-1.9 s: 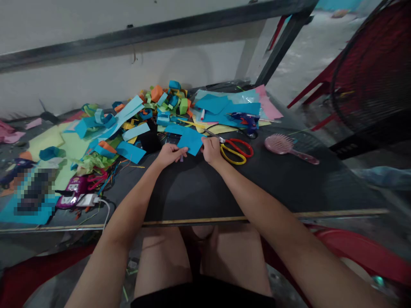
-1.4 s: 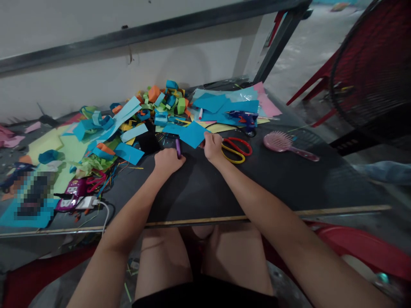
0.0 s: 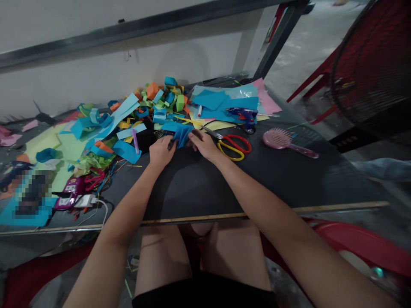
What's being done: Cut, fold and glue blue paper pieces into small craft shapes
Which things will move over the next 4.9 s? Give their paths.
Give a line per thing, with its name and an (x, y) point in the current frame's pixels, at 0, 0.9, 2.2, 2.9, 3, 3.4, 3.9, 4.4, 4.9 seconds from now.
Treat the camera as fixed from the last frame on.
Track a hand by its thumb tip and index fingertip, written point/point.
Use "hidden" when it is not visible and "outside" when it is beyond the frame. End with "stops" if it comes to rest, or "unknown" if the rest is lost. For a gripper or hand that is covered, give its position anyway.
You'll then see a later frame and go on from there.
creased blue paper sheet: (183, 135) (174, 127) (175, 134) (174, 140) (174, 140) (178, 135) (185, 138) (182, 143) (183, 144)
left hand: (175, 141)/(173, 140) (167, 134)/(151, 119) (171, 145)/(175, 132) (185, 157)/(184, 154) (186, 158)/(185, 155) (176, 141)/(170, 127) (180, 149)/(182, 145) (183, 155)/(181, 144) (181, 151)/(184, 149)
right hand: (188, 133)/(186, 136) (189, 132)/(190, 134) (181, 151)/(175, 137) (191, 147)/(184, 134) (192, 147)/(184, 138) (189, 138)/(192, 142) (196, 136)/(198, 127) (189, 147)/(186, 147) (190, 144)/(188, 147)

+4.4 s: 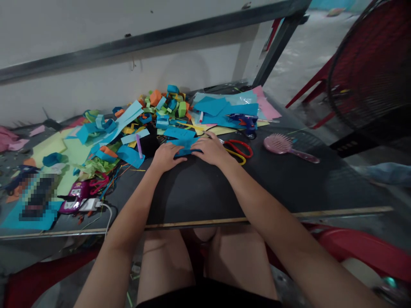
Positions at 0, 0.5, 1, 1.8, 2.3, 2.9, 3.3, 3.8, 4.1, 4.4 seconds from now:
left hand: (186, 159)/(183, 148) (183, 156)/(187, 154) (182, 154)/(183, 156) (181, 151)/(177, 152) (177, 149)/(175, 148) (197, 164)/(179, 149) (194, 163)/(174, 149) (191, 165)/(171, 150) (187, 165)/(174, 148) (181, 156)/(182, 149)
right hand: (191, 152)/(189, 151) (193, 148)/(191, 152) (193, 155)/(196, 158) (193, 149)/(200, 151) (195, 148)/(197, 141) (194, 148)/(195, 140) (194, 147)/(190, 140) (184, 162)/(176, 156) (180, 163)/(173, 154) (191, 160)/(177, 154)

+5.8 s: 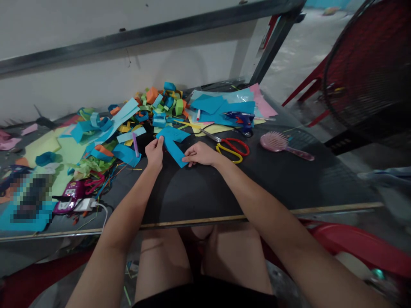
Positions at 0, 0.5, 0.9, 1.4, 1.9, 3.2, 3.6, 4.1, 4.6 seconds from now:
creased blue paper sheet: (174, 151) (174, 146) (170, 144) (173, 145) (172, 145) (193, 137) (195, 136) (194, 142) (194, 143)
left hand: (163, 135)/(164, 145) (180, 144)/(177, 144) (180, 143)/(176, 146) (176, 141)/(175, 144) (160, 131)/(162, 136) (187, 156)/(182, 164) (186, 157)/(180, 164) stops
right hand: (181, 163)/(184, 161) (180, 155)/(185, 162) (178, 152)/(183, 162) (179, 152)/(188, 160) (178, 153)/(184, 161) (182, 146)/(189, 161) (187, 142)/(193, 160) (199, 132)/(204, 152) (211, 125)/(212, 144)

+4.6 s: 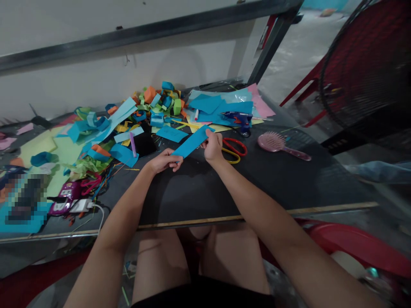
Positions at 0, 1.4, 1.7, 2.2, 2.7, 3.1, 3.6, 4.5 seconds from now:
creased blue paper sheet: (192, 143) (183, 145) (187, 147) (185, 147) (183, 146) (169, 133) (175, 139) (170, 139)
left hand: (184, 160)/(177, 167) (179, 148)/(181, 146) (180, 149)/(182, 149) (178, 148)/(179, 147) (170, 144)/(171, 144) (154, 137)/(155, 137) (159, 140)/(159, 141) (182, 146)/(179, 150)
right hand: (209, 125)/(210, 144) (186, 146)/(183, 145) (187, 147)/(185, 147) (194, 145)/(194, 147) (199, 142)/(199, 143) (204, 138)/(204, 139) (192, 136)/(192, 129) (184, 142)/(183, 144)

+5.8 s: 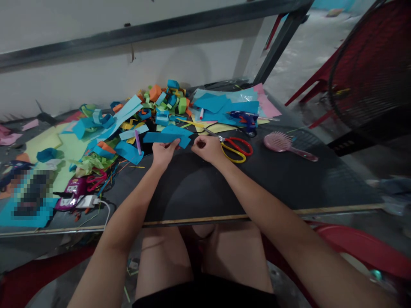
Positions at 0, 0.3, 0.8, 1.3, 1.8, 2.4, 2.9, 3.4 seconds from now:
creased blue paper sheet: (167, 139) (176, 144) (177, 142) (177, 141) (155, 132) (162, 130) (177, 133) (186, 138)
flat blue paper rectangle: (177, 131) (177, 131) (177, 131) (177, 131) (179, 133) (218, 121) (221, 123) (221, 123)
left hand: (180, 140)/(176, 148) (185, 145)/(180, 151) (187, 146)/(179, 155) (186, 146)/(182, 150) (169, 133)/(166, 137) (173, 134)/(172, 140) (183, 140)/(182, 143) (184, 138)/(185, 134)
right hand: (194, 147)/(196, 148) (194, 142)/(193, 142) (194, 147)/(193, 146) (193, 148)/(193, 148) (188, 148)/(186, 144) (217, 123)/(230, 115) (184, 144)/(182, 134) (183, 144)/(181, 141)

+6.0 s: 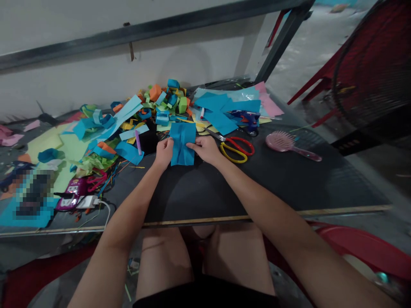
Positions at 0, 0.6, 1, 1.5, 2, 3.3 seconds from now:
creased blue paper sheet: (183, 144) (176, 138) (179, 139) (176, 135) (180, 142) (178, 148)
left hand: (174, 136)/(166, 149) (175, 138)/(174, 138) (176, 141)/(172, 146) (164, 132)/(158, 141) (167, 135)/(158, 145) (172, 153)/(182, 151)
right hand: (185, 144)/(189, 151) (187, 142)/(188, 142) (188, 143)/(194, 118) (197, 137)/(189, 136) (194, 148)/(188, 149) (184, 153)/(190, 157)

